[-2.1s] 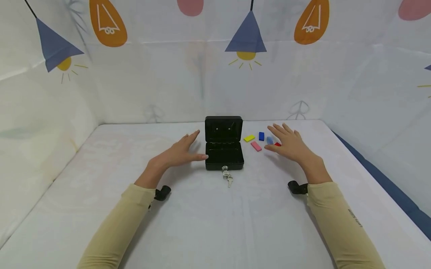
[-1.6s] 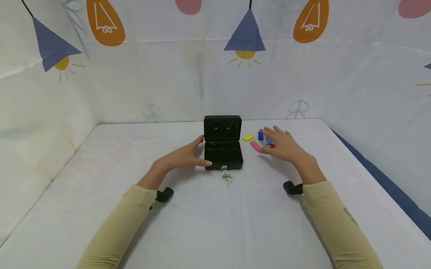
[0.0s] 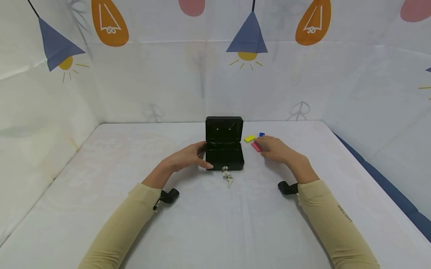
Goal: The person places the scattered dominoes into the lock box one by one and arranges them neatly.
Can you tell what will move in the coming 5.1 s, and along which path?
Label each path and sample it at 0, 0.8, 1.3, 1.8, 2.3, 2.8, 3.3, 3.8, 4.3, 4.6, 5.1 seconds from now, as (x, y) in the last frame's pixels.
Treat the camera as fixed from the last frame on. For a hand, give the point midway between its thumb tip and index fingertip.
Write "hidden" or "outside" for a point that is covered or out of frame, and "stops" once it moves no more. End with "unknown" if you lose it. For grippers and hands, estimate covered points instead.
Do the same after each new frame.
pink domino: (257, 147) (255, 149) (255, 150) (252, 149) (250, 144) (240, 142) (231, 144) (225, 146) (219, 150) (216, 152) (212, 153)
right hand: (260, 147) (257, 150) (257, 152) (255, 150) (252, 145) (242, 143) (232, 145) (226, 149) (219, 152) (216, 154) (212, 156)

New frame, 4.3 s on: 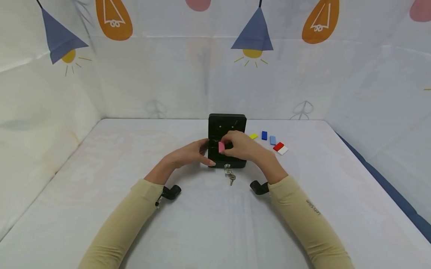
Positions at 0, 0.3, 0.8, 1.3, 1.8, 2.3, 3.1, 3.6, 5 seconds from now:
pink domino: (222, 147) (219, 149) (215, 150) stops
right hand: (221, 149) (218, 151) (215, 153) (213, 153) (213, 153) (213, 153) (215, 149) (225, 143) (250, 132)

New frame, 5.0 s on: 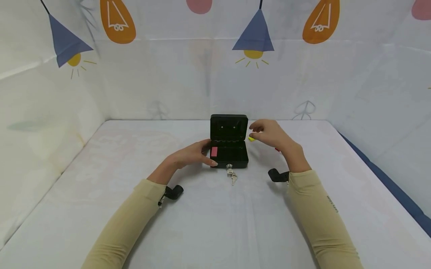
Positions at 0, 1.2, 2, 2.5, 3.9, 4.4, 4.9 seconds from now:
yellow domino: (252, 138) (253, 136) (251, 138) (251, 139) (252, 135) (248, 138) (244, 141)
right hand: (252, 132) (255, 136) (252, 139) (253, 140) (253, 135) (249, 139) (245, 143)

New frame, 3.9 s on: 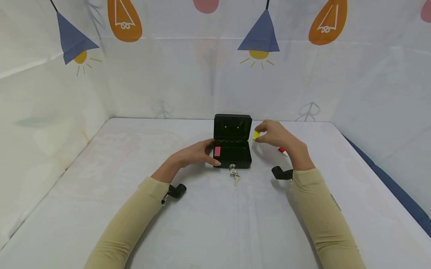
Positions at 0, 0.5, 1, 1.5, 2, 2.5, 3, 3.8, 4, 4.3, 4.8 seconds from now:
yellow domino: (256, 135) (252, 138) (248, 141) (240, 145) (234, 149) (228, 152) (225, 152) stops
right hand: (257, 136) (253, 140) (248, 143) (240, 146) (233, 151) (228, 154) (224, 154) stops

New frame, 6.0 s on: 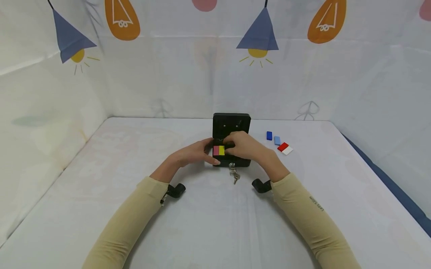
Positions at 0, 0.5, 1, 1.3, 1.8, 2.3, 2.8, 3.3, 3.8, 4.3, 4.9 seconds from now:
right hand: (225, 148) (232, 140) (240, 133) (244, 131) (251, 132) (259, 132) (265, 133) (268, 136) stops

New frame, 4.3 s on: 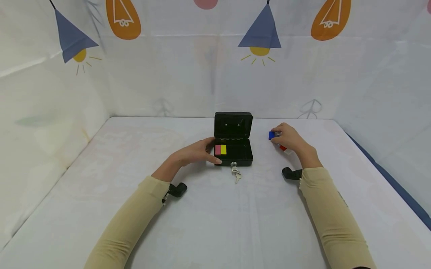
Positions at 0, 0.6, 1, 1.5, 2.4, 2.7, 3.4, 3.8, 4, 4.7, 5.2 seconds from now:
dark blue domino: (272, 135) (270, 135) (269, 133) (265, 133) (255, 138) (251, 140) (241, 145) (236, 148) (235, 149) (231, 151) (230, 150)
right hand: (274, 135) (272, 135) (270, 133) (267, 133) (256, 140) (251, 142) (242, 145) (236, 148) (235, 149) (231, 152) (230, 152)

